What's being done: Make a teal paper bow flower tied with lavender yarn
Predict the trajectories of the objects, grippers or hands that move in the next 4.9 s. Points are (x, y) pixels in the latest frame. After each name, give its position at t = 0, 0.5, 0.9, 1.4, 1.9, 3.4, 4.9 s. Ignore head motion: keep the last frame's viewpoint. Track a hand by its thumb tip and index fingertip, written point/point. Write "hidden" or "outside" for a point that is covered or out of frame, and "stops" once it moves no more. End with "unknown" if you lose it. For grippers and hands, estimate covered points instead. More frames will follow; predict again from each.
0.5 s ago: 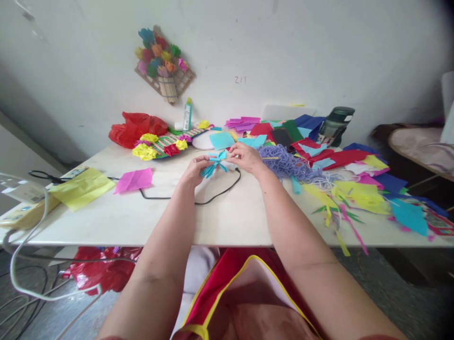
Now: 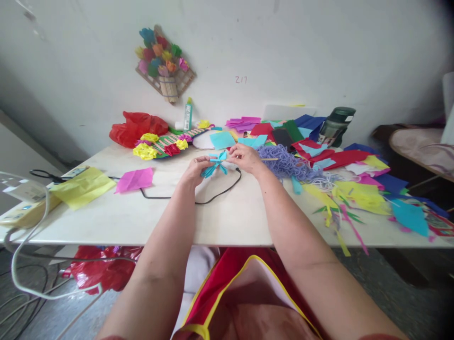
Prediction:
left hand: (215, 164)/(215, 159) (214, 163)/(214, 158) (214, 163)/(214, 158) (212, 159)/(214, 157) (211, 158)/(213, 157) (206, 157)/(211, 156) (204, 156)/(207, 154)

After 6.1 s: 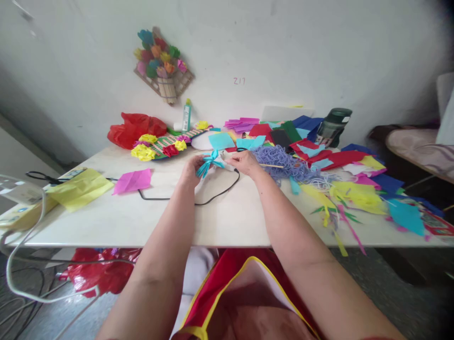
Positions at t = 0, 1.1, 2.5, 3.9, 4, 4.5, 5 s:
teal paper bow flower: (211, 162) (212, 164) (217, 168) (218, 170) stops
left hand: (202, 157)/(206, 156) (205, 157)/(209, 157) (204, 152)/(210, 156) (217, 163)/(214, 164) (216, 164)/(215, 159) (219, 165)/(215, 161) (219, 164)/(214, 157)
right hand: (226, 161)/(230, 167) (232, 151)/(231, 151) (225, 159)/(227, 164) stops

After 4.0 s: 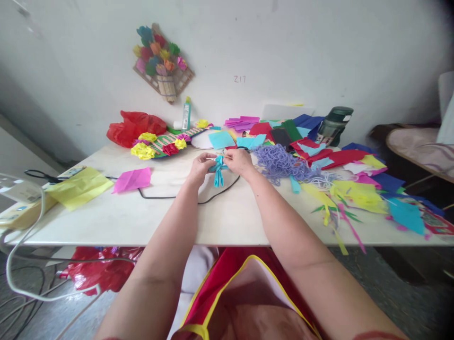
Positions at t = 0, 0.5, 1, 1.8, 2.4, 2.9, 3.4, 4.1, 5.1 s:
left hand: (216, 163)/(215, 158) (219, 164)/(215, 160) (219, 163)/(214, 156) (220, 163)/(218, 161) (225, 165)/(222, 165) stops

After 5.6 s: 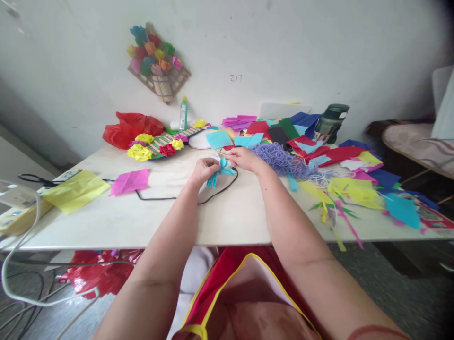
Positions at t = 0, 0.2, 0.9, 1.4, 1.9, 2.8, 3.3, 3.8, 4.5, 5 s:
left hand: (220, 167)/(221, 169) (220, 167)/(221, 168) (221, 168)/(223, 167) (221, 168)/(224, 167) (218, 163)/(220, 166) (217, 159)/(213, 166) (217, 159)/(214, 165) (218, 161)/(218, 166) (217, 161)/(211, 167) (219, 161)/(213, 168)
right hand: (226, 157)/(230, 163) (225, 156)/(228, 163) (224, 161)/(223, 165) (222, 162)/(221, 165) (223, 160)/(219, 161) (223, 160)/(215, 156) (222, 160)/(215, 157) (221, 158)/(217, 159) (221, 162)/(214, 159) (221, 159)/(226, 168)

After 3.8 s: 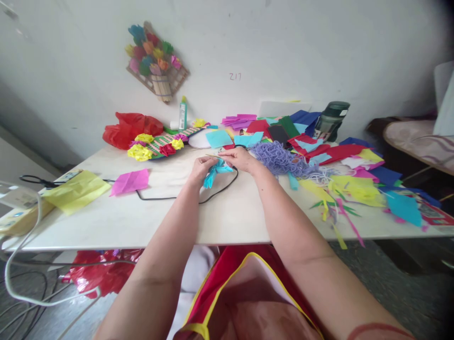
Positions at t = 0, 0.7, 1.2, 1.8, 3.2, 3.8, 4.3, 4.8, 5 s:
right hand: (221, 158)/(217, 158) (221, 161)/(214, 158) (220, 158)/(226, 167) (221, 158)/(220, 162) (223, 162)/(223, 163) (222, 162)/(221, 165) (222, 161)/(221, 163) stops

